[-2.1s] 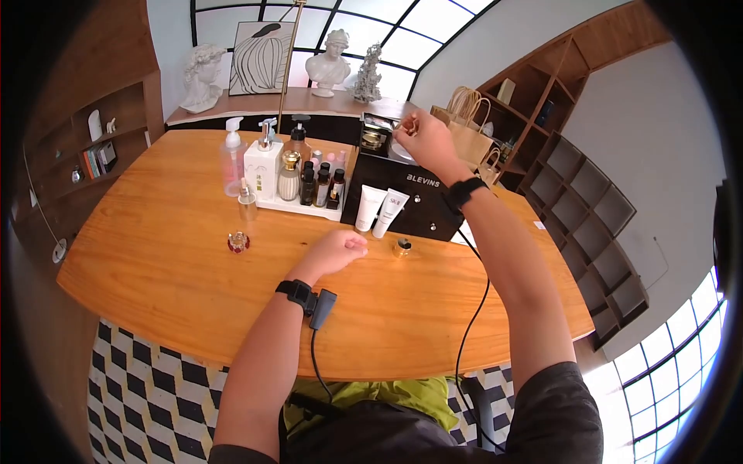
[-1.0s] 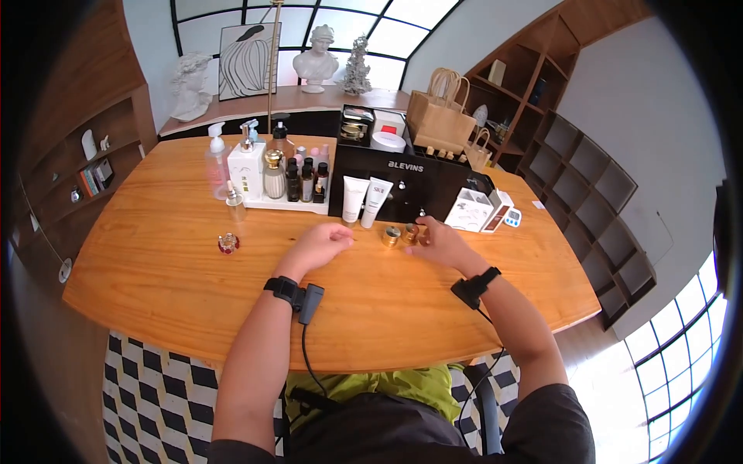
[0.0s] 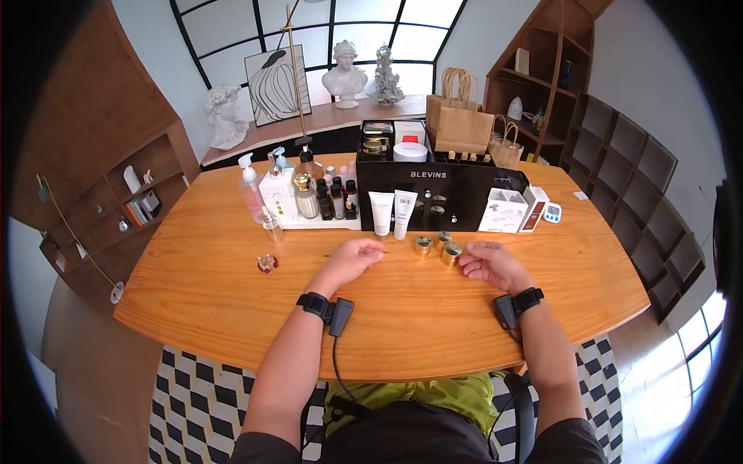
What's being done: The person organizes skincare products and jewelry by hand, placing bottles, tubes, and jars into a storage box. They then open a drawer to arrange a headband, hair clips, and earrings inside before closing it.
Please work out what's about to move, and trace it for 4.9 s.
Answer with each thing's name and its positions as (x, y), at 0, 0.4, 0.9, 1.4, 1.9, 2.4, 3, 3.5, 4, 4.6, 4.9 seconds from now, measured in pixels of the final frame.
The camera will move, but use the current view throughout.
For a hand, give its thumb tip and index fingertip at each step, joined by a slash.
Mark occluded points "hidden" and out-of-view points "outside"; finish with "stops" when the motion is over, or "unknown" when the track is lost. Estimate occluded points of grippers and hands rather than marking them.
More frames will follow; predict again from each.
black bottle: (325, 203) (325, 203) (325, 203) (327, 206) (329, 208) (323, 206) (369, 240) (385, 244) (383, 245) (383, 241) (368, 234)
clear bottle with black nozzle: (338, 202) (338, 202) (338, 202) (339, 203) (340, 204) (338, 197) (387, 230) (401, 234) stops
left hand: (382, 254)/(383, 249) (382, 254)/(384, 250) (331, 223)/(321, 215) (344, 191)/(334, 178) (344, 193)/(331, 184) (337, 187)/(326, 183) (386, 220)/(375, 219) (402, 226)/(392, 224) (400, 230)/(390, 221) (391, 241)/(373, 223) (374, 242)/(357, 232)
right hand: (470, 245)/(466, 253) (469, 247)/(461, 254) (461, 252)/(457, 259) (452, 260)/(449, 266) stops

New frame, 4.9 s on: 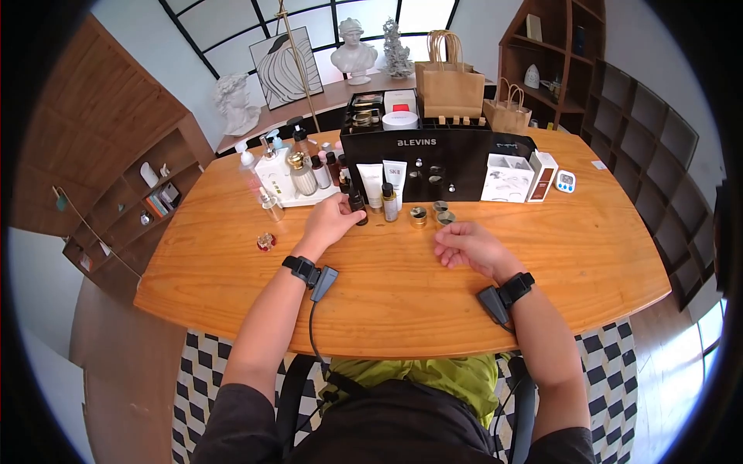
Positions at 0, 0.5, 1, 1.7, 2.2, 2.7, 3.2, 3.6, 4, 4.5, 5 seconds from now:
left hand: (365, 215)/(349, 206) (358, 209)/(346, 200) (388, 222)/(375, 227) (376, 210)/(364, 211) (360, 213)/(352, 207) (357, 214)/(350, 206) (360, 211)/(350, 200) (361, 205)/(349, 192) (350, 203)/(341, 195) (326, 161)/(320, 151) (333, 160)/(326, 153)
right hand: (439, 237)/(437, 242) (439, 236)/(438, 242) (440, 234)/(438, 240) (426, 226)/(424, 230) (389, 214)/(404, 206) (380, 213)/(399, 209) (380, 204)/(402, 200) (381, 168)/(386, 160) (377, 190)/(380, 191) (420, 245)/(416, 250) (417, 252)/(417, 259)

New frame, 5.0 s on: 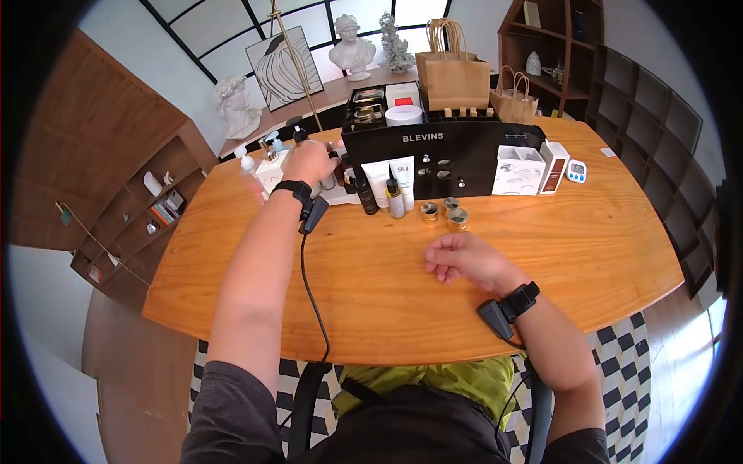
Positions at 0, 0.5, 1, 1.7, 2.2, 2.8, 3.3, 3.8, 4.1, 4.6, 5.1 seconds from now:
white bottle with black cap: hidden hidden hidden (313, 192) (382, 227) (387, 221) (387, 213) stops
amber bottle with black cap: hidden hidden hidden (321, 176) (396, 215) (404, 208) stops
left hand: (336, 160)/(328, 153) (337, 162)/(329, 152) (335, 162)/(325, 153) (324, 166)/(313, 159) (396, 211)/(392, 195) (396, 223)/(381, 193) (390, 225)/(379, 215) (387, 222)/(379, 216) (388, 223)/(378, 215) (362, 199)/(347, 180) (364, 198)/(349, 193)
right hand: (429, 255)/(429, 261) (428, 255)/(427, 260) (426, 255)/(427, 262) (427, 256)/(429, 263) (427, 255)/(428, 263) (423, 246)/(424, 249) (414, 213)/(418, 193) (407, 217)/(412, 200) (407, 217)/(413, 201) (440, 193)/(442, 187) (442, 200)/(443, 201)

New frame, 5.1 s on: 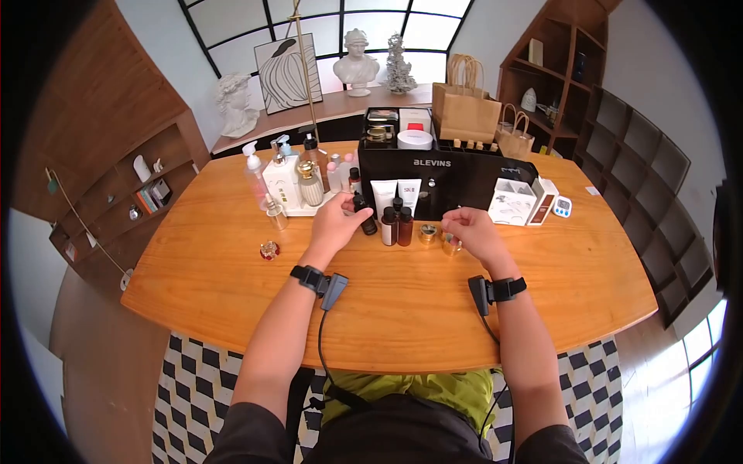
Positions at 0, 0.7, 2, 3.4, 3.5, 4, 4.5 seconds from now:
black bottle: (365, 216) (394, 237) stops
white bottle with black cap: (354, 180) (354, 180) (354, 180) (340, 169) (333, 174) (378, 236) (380, 237)
left hand: (371, 213)/(356, 206) (403, 243)/(390, 223) (393, 249)/(378, 231) (339, 159)/(328, 159) (336, 165)/(324, 161) (382, 230)/(376, 224) (383, 249)/(375, 235)
right hand: (444, 223)/(444, 224) (443, 225)/(444, 226) (407, 255)/(414, 228) (407, 263)/(409, 265) (407, 264)/(407, 265) (406, 262)/(407, 263) (404, 263)/(403, 257)

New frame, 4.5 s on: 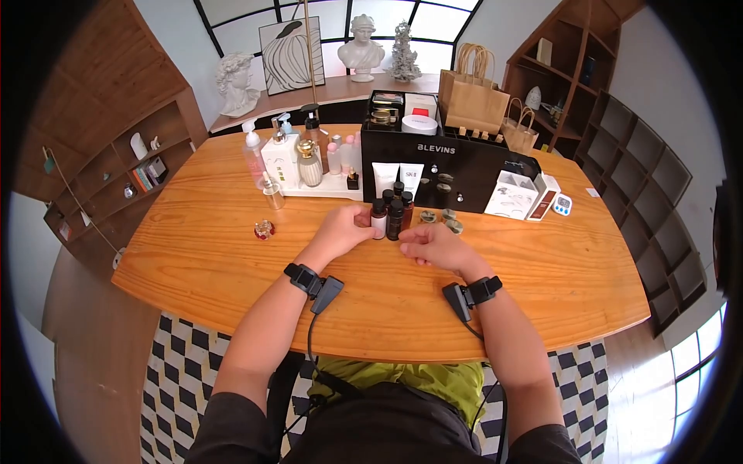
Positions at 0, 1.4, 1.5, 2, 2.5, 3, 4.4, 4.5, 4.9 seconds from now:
small gold jar: (427, 218) (428, 221) (429, 222) (480, 231) (488, 234) stops
left hand: (381, 233)/(373, 219) (359, 221)/(360, 222) stops
right hand: (402, 248)/(401, 243) (424, 236)/(420, 210) (426, 236)/(421, 213) (480, 243)/(479, 226) (484, 229)/(487, 208) (430, 234)/(424, 239) stops

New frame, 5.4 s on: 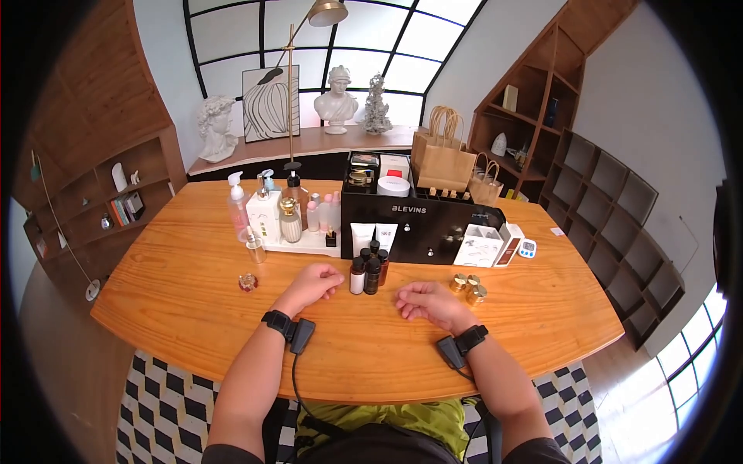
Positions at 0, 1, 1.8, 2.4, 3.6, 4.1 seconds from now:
round white jar: (392, 186) (382, 177) (393, 198) (416, 273) (400, 268) (400, 268)
right hand: (404, 294)/(399, 297) (383, 192)/(388, 184) (395, 218)/(380, 172) (415, 290)/(413, 250) (406, 283)/(408, 261) (405, 285)/(404, 261)

